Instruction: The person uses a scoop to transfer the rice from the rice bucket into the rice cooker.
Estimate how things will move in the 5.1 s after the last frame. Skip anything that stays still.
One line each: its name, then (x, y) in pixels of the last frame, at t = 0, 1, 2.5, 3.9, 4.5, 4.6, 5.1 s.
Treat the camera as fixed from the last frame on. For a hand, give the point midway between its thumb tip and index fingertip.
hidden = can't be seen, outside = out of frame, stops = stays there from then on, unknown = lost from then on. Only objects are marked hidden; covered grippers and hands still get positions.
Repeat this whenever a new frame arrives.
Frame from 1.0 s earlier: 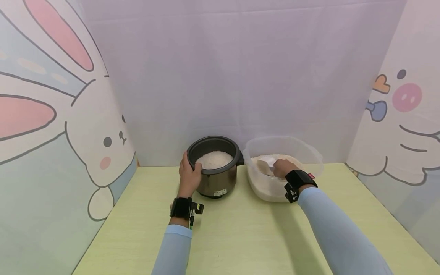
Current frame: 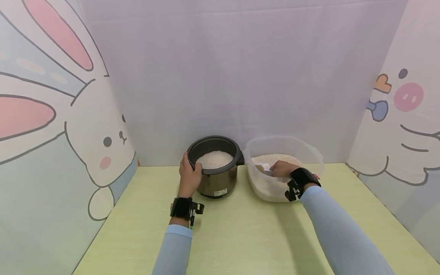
white plastic scoop: (264, 167) (264, 165) (261, 130) (232, 132) (223, 135) stops

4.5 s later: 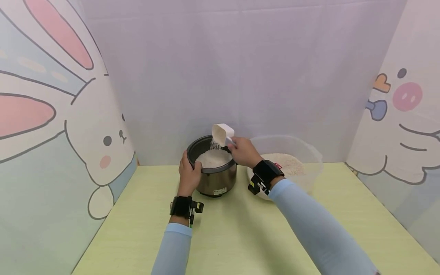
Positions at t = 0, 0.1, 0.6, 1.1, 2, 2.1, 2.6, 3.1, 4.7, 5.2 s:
white plastic scoop: (223, 134) (222, 134) (220, 136) (218, 138) (224, 136) (228, 134) (249, 128) (263, 138) hidden hidden
right hand: (232, 147) (231, 147) (231, 150) (228, 148) (237, 147) (240, 145) (260, 140) (276, 151) unknown

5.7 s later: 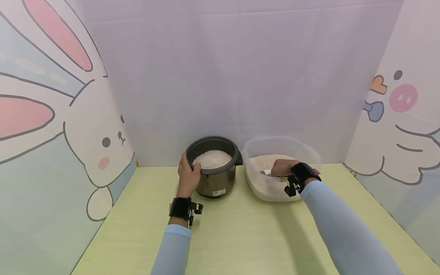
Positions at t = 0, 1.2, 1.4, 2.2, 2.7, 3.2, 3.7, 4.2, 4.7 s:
white plastic scoop: (267, 173) (264, 169) (264, 166) (267, 154) (272, 145) (267, 134) (247, 131) (240, 133) (236, 134)
right hand: (276, 179) (272, 170) (274, 168) (280, 157) (283, 149) (276, 139) (257, 141) (247, 142) (243, 146)

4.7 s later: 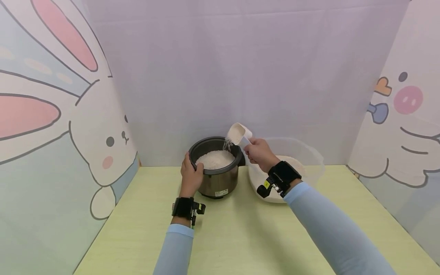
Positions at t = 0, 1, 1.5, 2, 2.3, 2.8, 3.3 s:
white plastic scoop: (239, 134) (230, 132) (225, 134) (222, 137) (221, 137) (231, 136) (254, 131)
right hand: (246, 146) (237, 142) (233, 144) (233, 147) (233, 148) (242, 146) (263, 142)

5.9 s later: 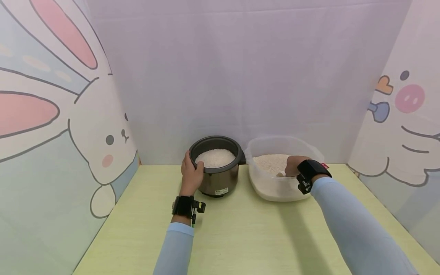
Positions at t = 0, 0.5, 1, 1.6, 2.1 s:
white plastic scoop: hidden (276, 173) (270, 171) (268, 169) hidden

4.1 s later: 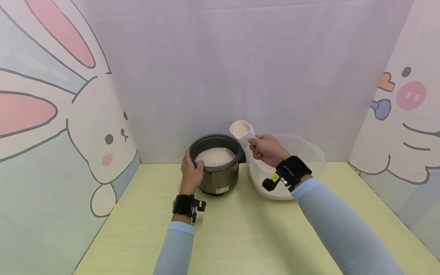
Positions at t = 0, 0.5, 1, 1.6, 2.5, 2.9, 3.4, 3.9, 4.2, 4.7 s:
white plastic scoop: (243, 131) (237, 130) (234, 130) (229, 130) (216, 135) (213, 136) (217, 137) (219, 135) (219, 129) (221, 133)
right hand: (251, 140) (244, 142) (241, 139) (237, 139) (228, 145) (226, 147) (230, 148) (232, 145) stops

